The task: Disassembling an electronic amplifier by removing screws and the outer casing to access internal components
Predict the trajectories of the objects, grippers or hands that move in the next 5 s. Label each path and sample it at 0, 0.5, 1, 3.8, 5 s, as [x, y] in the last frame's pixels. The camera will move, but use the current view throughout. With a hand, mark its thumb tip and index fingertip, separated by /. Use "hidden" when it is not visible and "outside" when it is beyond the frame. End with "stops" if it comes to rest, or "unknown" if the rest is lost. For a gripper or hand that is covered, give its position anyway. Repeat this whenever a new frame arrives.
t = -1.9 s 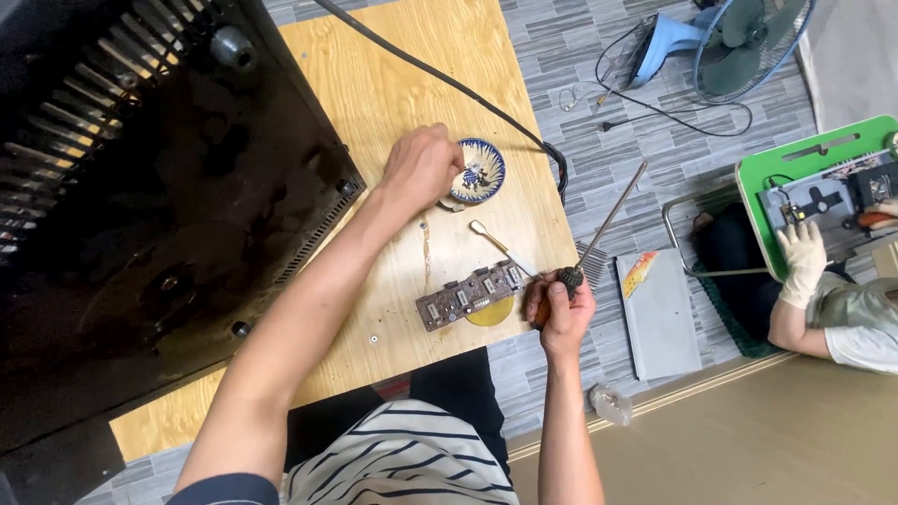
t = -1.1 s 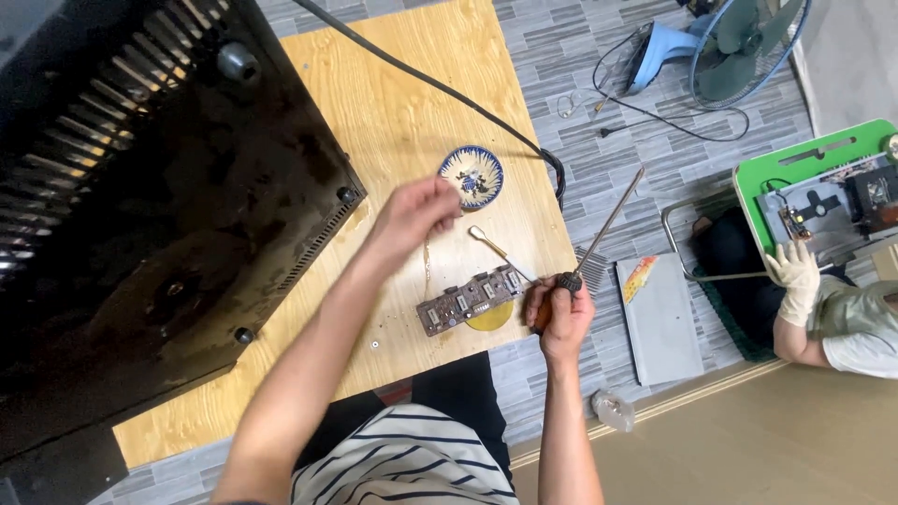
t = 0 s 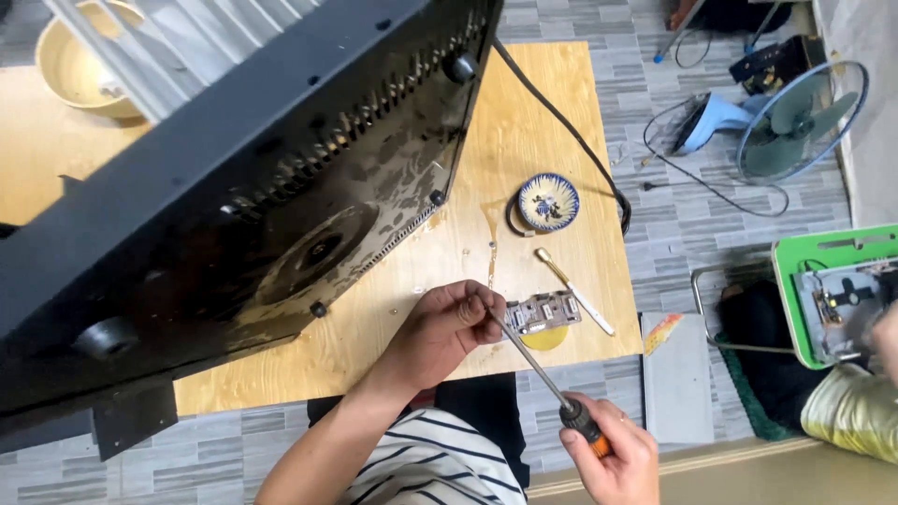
orange-handled screwdriver: [574, 412] [593, 414] [569, 377] [620, 373] [612, 377]
small dark screw: [488, 309] [449, 323] [279, 192] [350, 153] [356, 156]
left hand: [483, 303]/[487, 305] [440, 320]/[456, 317] [298, 212]/[300, 197] [315, 243]/[346, 231] [311, 241]/[341, 217]
right hand: [565, 429]/[569, 400] [585, 420]/[599, 393] [562, 379]/[587, 342] [636, 469]/[643, 423] [659, 459]/[638, 416]

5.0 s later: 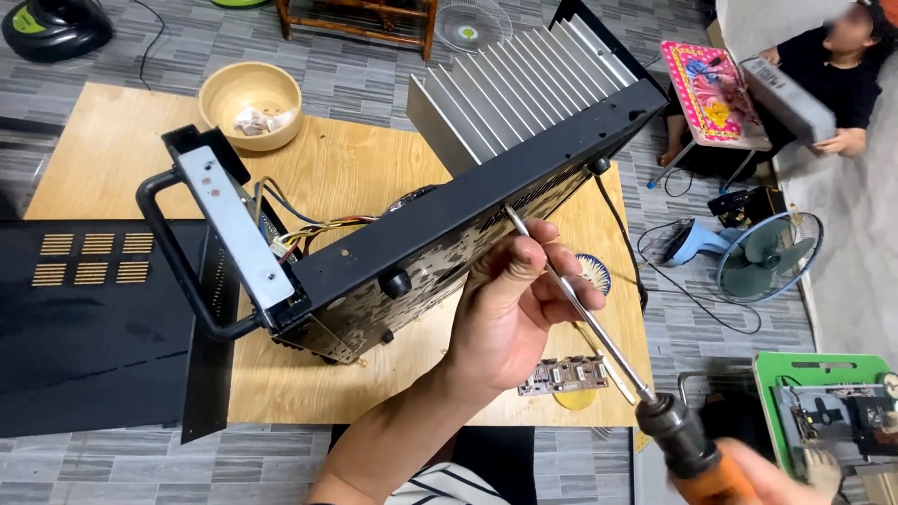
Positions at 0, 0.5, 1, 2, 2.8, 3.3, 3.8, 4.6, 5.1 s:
black amplifier chassis: [418, 224] [418, 224] [418, 224] [418, 224] [418, 224] [418, 224] [421, 212] [440, 354] [424, 339]
orange-handled screwdriver: [665, 418] [674, 419] [652, 428] [652, 414] [679, 365] [715, 73] outside [678, 420] [634, 477]
left hand: [536, 248]/[553, 237] [535, 253]/[555, 244] [522, 244]/[544, 231] [465, 150]/[450, 27] [475, 62]/[400, 47] [328, 373]/[248, 343] [354, 327]/[298, 305] [323, 283]/[317, 281] [288, 283]/[302, 280]
right hand: [714, 486]/[685, 457] [722, 483]/[674, 462] outside/[678, 426] [650, 468]/[676, 425] [673, 395]/[664, 380] [703, 106]/[694, 95] [595, 49]/[614, 24] [627, 399]/[663, 400] [585, 449]/[619, 458]

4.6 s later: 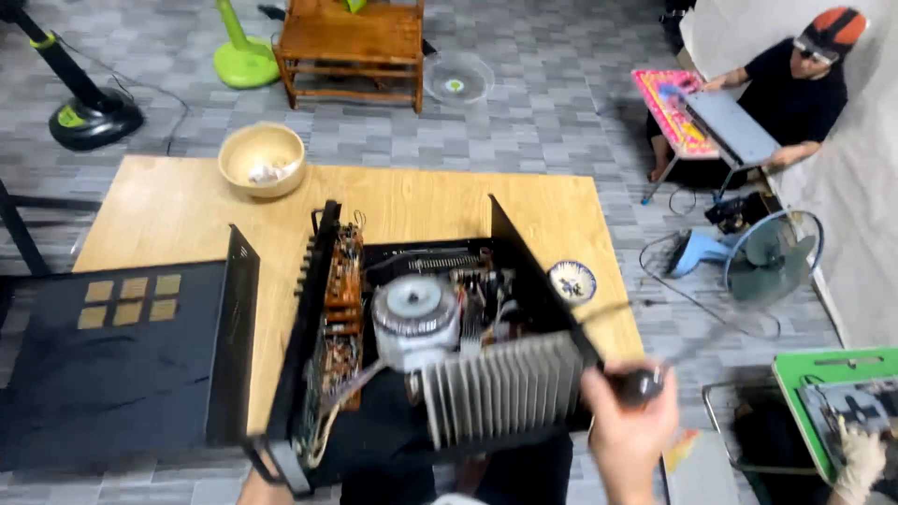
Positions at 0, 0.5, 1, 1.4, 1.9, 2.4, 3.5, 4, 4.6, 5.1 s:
black amplifier chassis: [428, 351] [414, 341] [419, 342] [417, 332] [412, 323] [424, 337] [422, 330] [412, 333] [421, 280] [429, 265]
orange-handled screwdriver: [638, 384] [607, 444] [590, 453] [585, 457] [571, 463] [588, 472] [529, 250] [576, 239] [634, 259] [646, 332]
black power cord: [610, 309] [610, 309] [610, 309] [610, 309] [610, 309] [610, 309] [610, 309] [610, 309] [610, 309] [553, 304]
left hand: [327, 304]/[323, 303] [298, 309]/[310, 307] [315, 311]/[324, 294] [312, 307]/[328, 310] [308, 297]/[328, 304] [309, 406]/[324, 397] outside [310, 483]/[311, 496] [282, 317]/[284, 337] [311, 312]/[281, 295]
right hand: [593, 371]/[624, 368] [562, 424]/[595, 431] [556, 432]/[575, 441] [549, 433]/[570, 446] [542, 441]/[563, 452] [565, 461]/[577, 465] [504, 269]/[522, 264] [553, 250]/[566, 251] [607, 265]/[621, 265] [630, 348]/[628, 341]

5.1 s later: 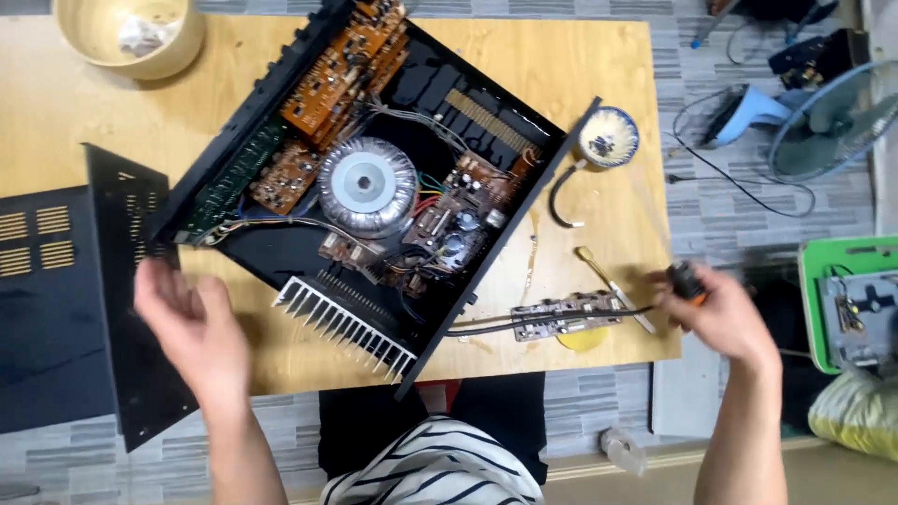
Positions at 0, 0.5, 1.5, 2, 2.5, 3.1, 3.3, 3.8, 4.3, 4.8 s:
black amplifier chassis: [382, 196] [377, 201] [381, 231] [367, 246] [354, 274] [353, 266] [375, 254] [377, 253] [338, 253] [303, 267]
orange-handled screwdriver: [682, 278] [696, 326] [634, 383] [659, 310] [615, 242] [564, 227] [562, 218] stops
wired brown circuit board: [359, 258] [359, 258] [359, 258] [359, 258] [359, 258] [359, 258] [359, 258] [359, 258] [359, 258] [379, 315]
black power cord: [561, 317] [585, 351] [361, 455] stops
left hand: [210, 282]/[158, 262] [460, 354]/[435, 308] [408, 391]/[408, 389] [344, 419]/[345, 407] [297, 444]/[296, 429] [299, 438]/[295, 423] [302, 434]/[290, 426] [303, 432]/[283, 426] [342, 430]/[310, 399] [327, 413]/[309, 412]
right hand: [655, 293]/[653, 281] [669, 341]/[690, 343] [601, 392]/[612, 395] [626, 312]/[637, 312] [599, 266]/[615, 259] [588, 269]/[601, 247] [577, 304]/[580, 282] [571, 298]/[568, 281] [624, 247]/[608, 242] [278, 286]/[285, 289]

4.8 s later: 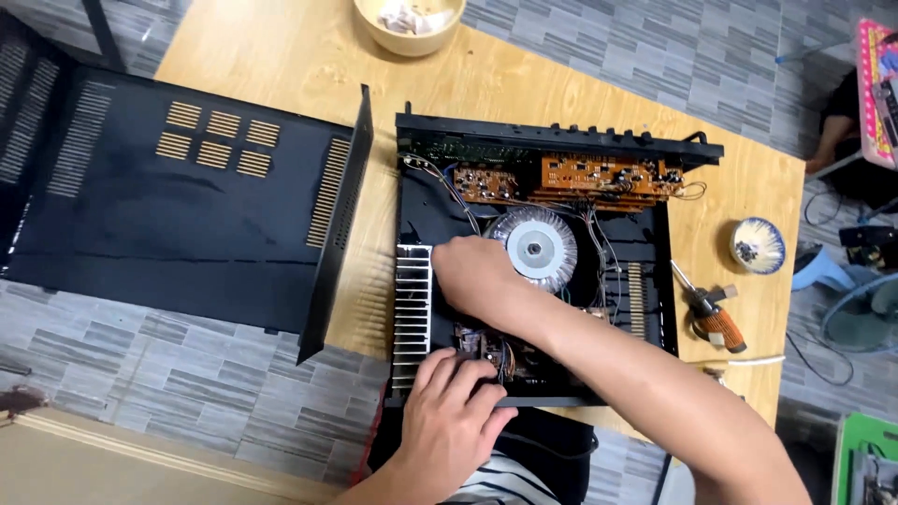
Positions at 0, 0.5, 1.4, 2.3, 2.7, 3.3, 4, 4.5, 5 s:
black amplifier chassis: [536, 264] [542, 263] [561, 271] [558, 265] [560, 263] [555, 261] [575, 262] stops
wired brown circuit board: [467, 330] [466, 324] [452, 298] [450, 301] [436, 308] [434, 322] [422, 323] [432, 304] [432, 297]
left hand: [516, 404]/[498, 396] [518, 410]/[505, 395] [520, 408]/[512, 398] [546, 411]/[508, 365] [551, 417]/[527, 368] [561, 427]/[539, 364] [447, 333]/[417, 295] [450, 339]/[405, 288] [445, 340]/[404, 287]
right hand: [455, 270]/[453, 275] [445, 277]/[451, 274] [452, 274]/[434, 235] [456, 282]/[449, 253] [448, 287]/[448, 251] [451, 292]/[453, 263] [444, 297]/[445, 262] [458, 307]/[453, 255] [454, 280]/[451, 264]

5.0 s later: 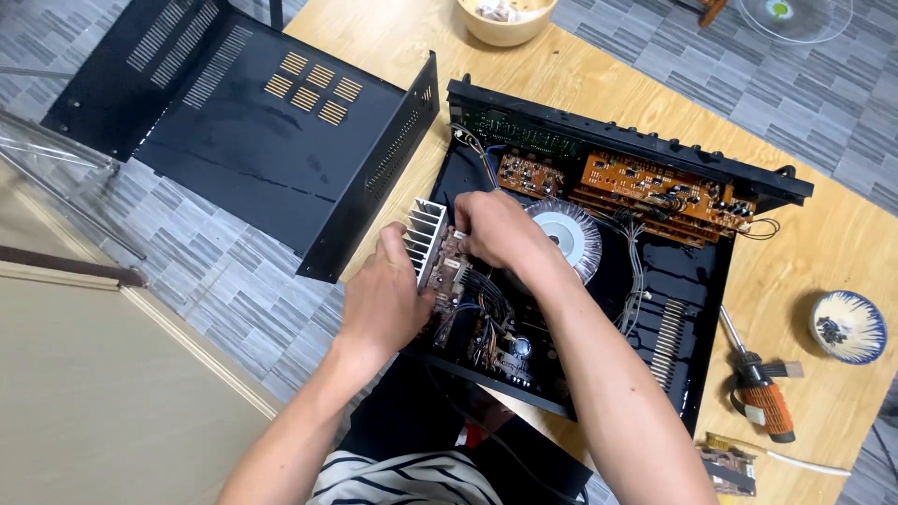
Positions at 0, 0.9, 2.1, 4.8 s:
black amplifier chassis: [575, 255] [575, 261] [560, 267] hidden
wired brown circuit board: [449, 274] [443, 284] [445, 293] hidden
left hand: [428, 297]/[403, 233] [429, 295]/[403, 236] [447, 260]/[406, 237] unknown
right hand: [459, 248]/[462, 233] [457, 245]/[462, 231] [465, 238]/[468, 233] outside

